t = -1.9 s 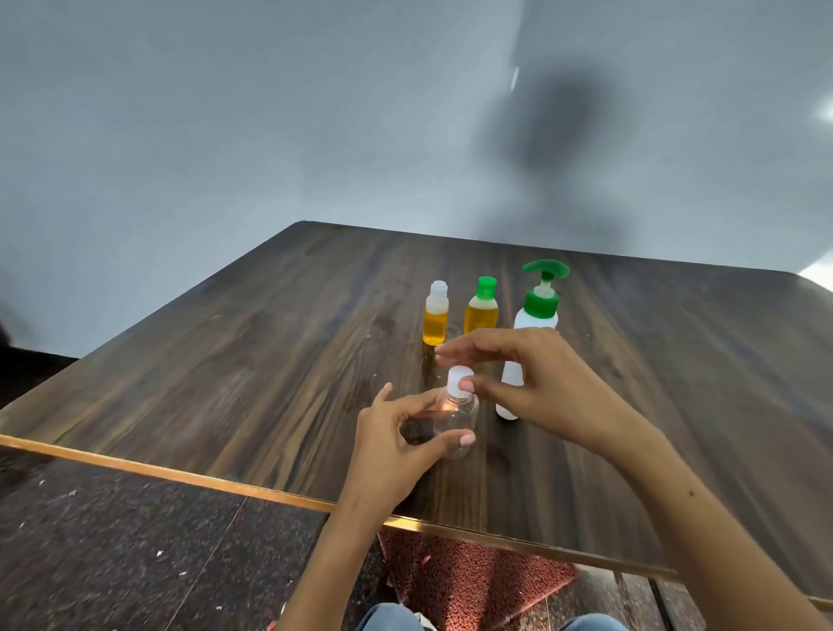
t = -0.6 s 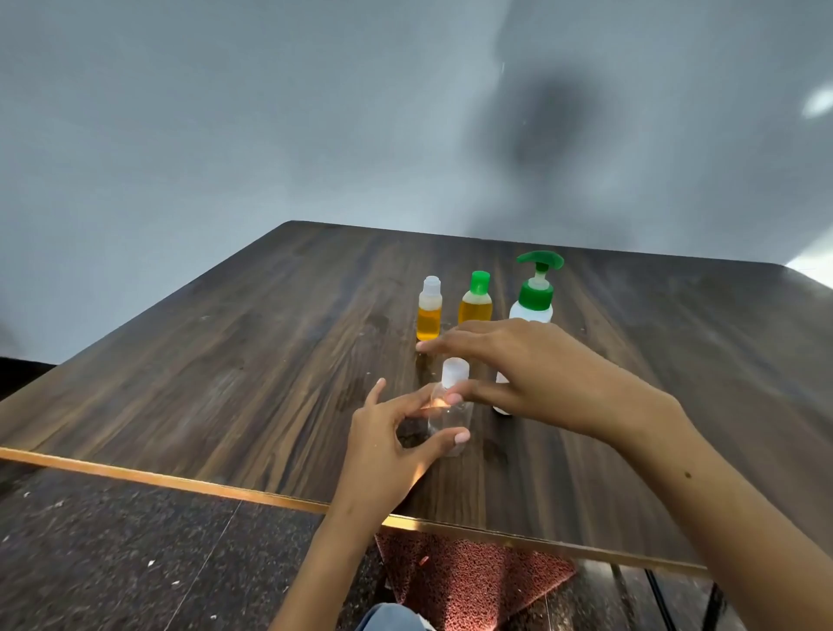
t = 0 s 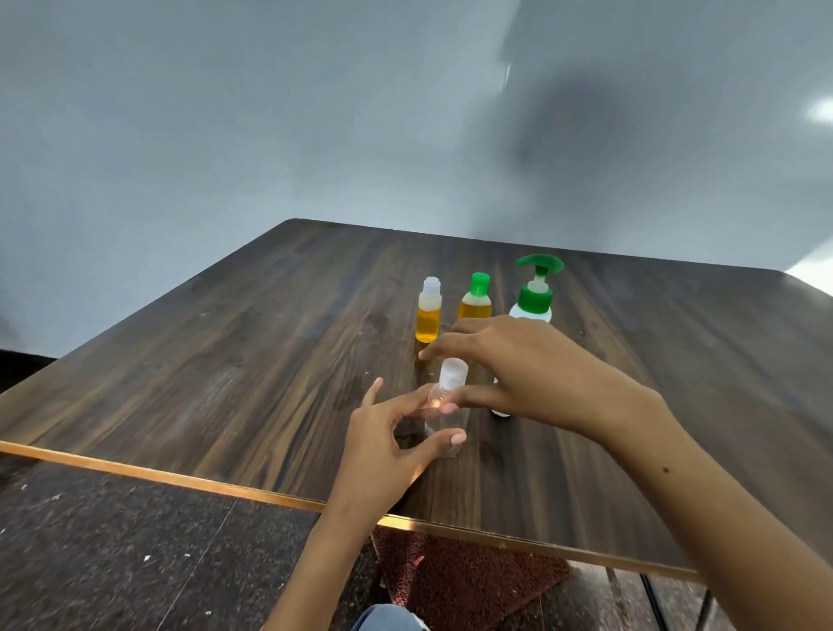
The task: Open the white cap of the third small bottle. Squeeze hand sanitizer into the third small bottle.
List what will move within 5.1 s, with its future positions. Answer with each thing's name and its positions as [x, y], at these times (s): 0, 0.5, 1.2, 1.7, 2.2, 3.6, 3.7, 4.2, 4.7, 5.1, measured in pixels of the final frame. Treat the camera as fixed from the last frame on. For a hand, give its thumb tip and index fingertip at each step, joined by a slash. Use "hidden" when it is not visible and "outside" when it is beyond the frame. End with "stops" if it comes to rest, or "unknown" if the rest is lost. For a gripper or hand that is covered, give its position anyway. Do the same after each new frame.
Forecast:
small clear plastic bottle: [446, 419] [445, 410] [453, 410] [476, 319] [480, 296] stops
white bottle cap: [453, 373] [545, 376] [575, 425] stops
left hand: [474, 429]/[462, 387] [469, 431]/[453, 380] [483, 438]/[463, 386] [498, 335]/[483, 288] [515, 301]/[483, 271] [502, 309]/[476, 272] stops
right hand: [436, 392]/[416, 352] [518, 389]/[538, 367] [567, 379]/[587, 362] [537, 270]/[530, 219] [518, 278]/[512, 232] [512, 272]/[508, 245] [507, 273]/[505, 254] [503, 283]/[504, 254] [506, 277]/[507, 244] [505, 277]/[507, 243]

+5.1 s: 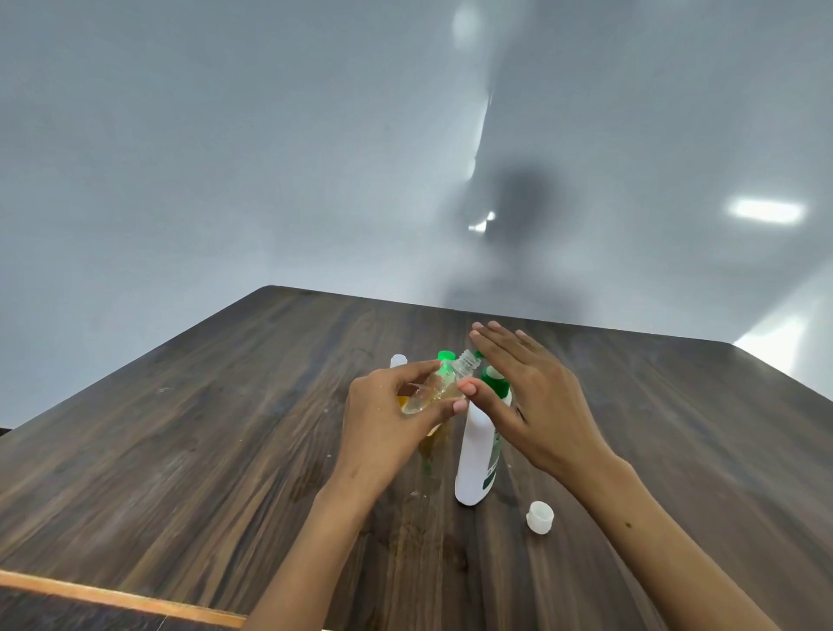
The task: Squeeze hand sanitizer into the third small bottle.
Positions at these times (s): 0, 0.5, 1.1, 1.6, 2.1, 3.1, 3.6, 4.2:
right hand: [461, 371]/[467, 330] [458, 373]/[465, 339] [474, 359]/[470, 329] [473, 370]/[463, 338] [475, 367]/[468, 334] [460, 372]/[461, 341] [468, 363]/[468, 330] [460, 379]/[465, 339]

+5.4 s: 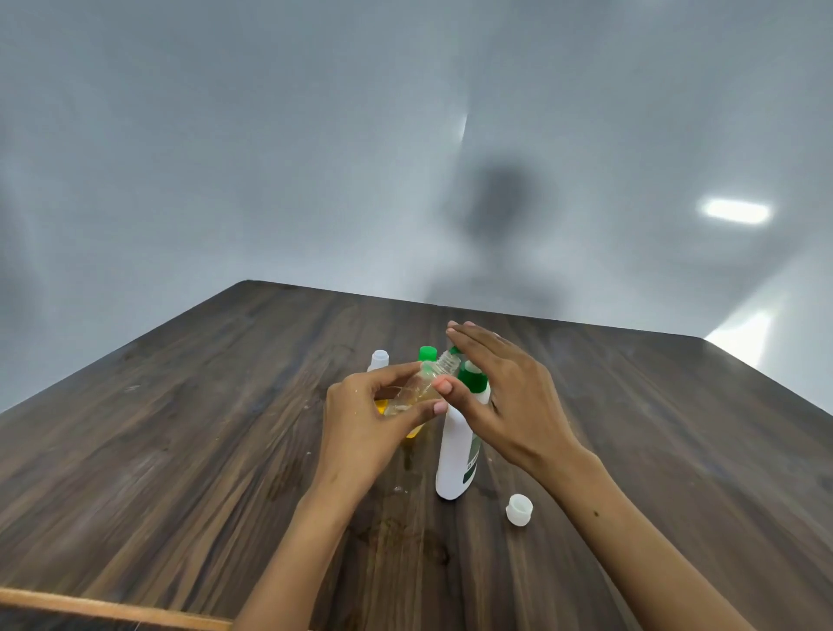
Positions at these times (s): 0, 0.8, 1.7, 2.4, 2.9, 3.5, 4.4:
right hand: [439, 367]/[444, 328] [442, 370]/[445, 333] [438, 374]/[441, 332] [504, 337]/[458, 320] [476, 353]/[451, 333] [479, 348]/[451, 329] [462, 359]/[449, 328]

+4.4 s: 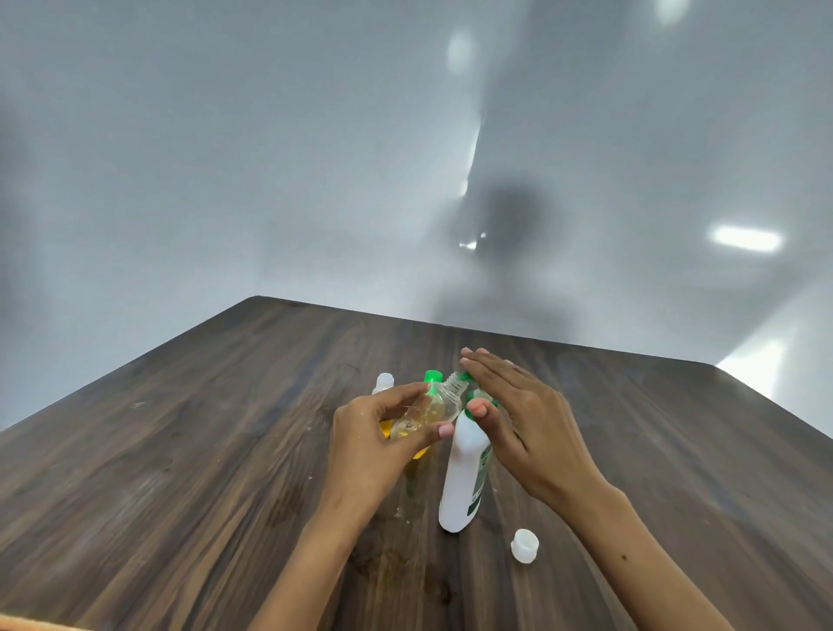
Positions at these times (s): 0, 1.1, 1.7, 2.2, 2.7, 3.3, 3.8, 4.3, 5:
right hand: [469, 391]/[456, 355] [465, 392]/[458, 356] [450, 402]/[457, 363] [455, 396]/[458, 356] [456, 397]/[457, 361] [457, 395]/[456, 360] [464, 394]/[460, 361] [456, 393]/[454, 366] [452, 397]/[456, 367]

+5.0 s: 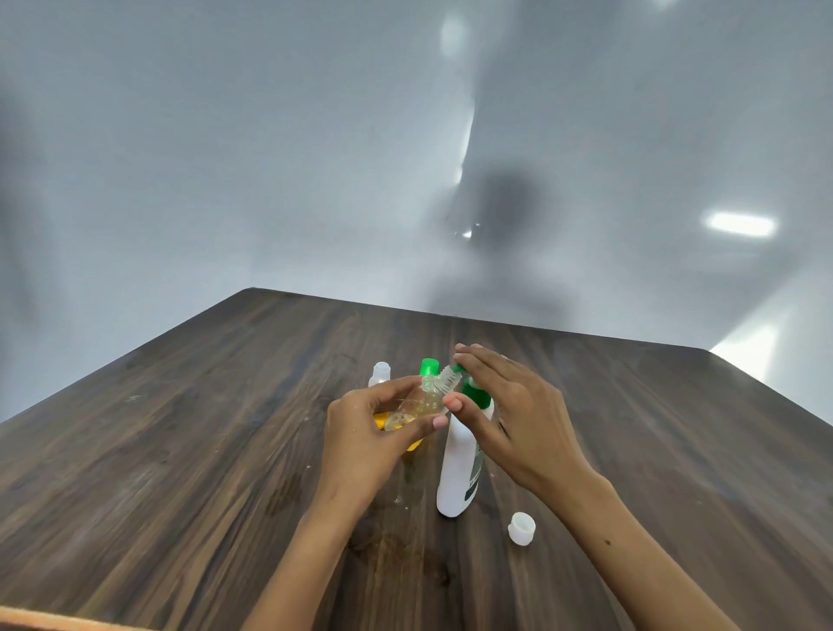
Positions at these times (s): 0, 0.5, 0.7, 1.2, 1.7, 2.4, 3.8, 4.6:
right hand: [447, 384]/[451, 355] [452, 388]/[451, 351] [460, 381]/[453, 343] [453, 384]/[449, 349] [452, 385]/[449, 347] [454, 385]/[447, 350] [452, 395]/[452, 334] [459, 386]/[454, 342]

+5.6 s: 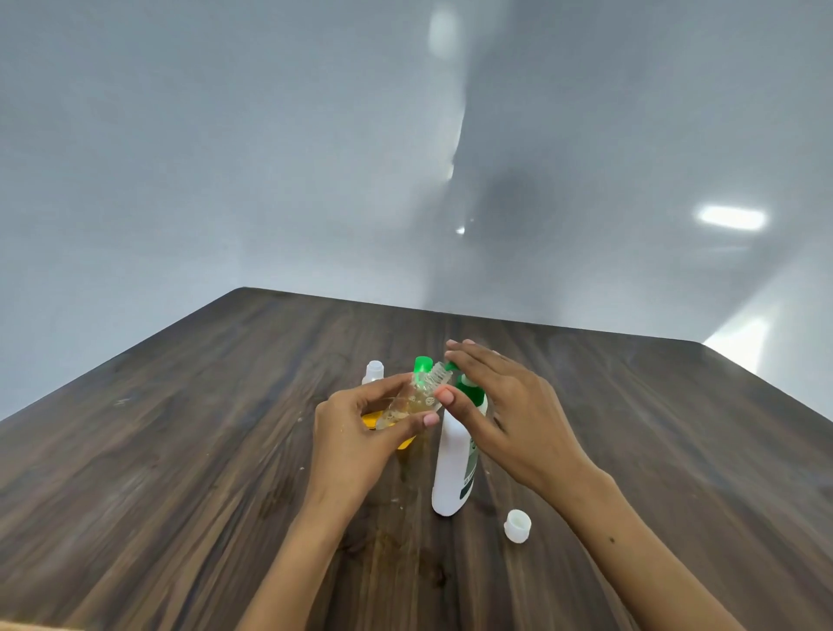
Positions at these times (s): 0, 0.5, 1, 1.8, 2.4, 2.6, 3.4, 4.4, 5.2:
right hand: [439, 382]/[439, 349] [441, 385]/[441, 344] [442, 385]/[443, 336] [445, 382]/[444, 339] [437, 385]/[437, 350] [445, 379]/[441, 342] [441, 383]/[439, 344] [452, 379]/[446, 330] [446, 381]/[444, 334]

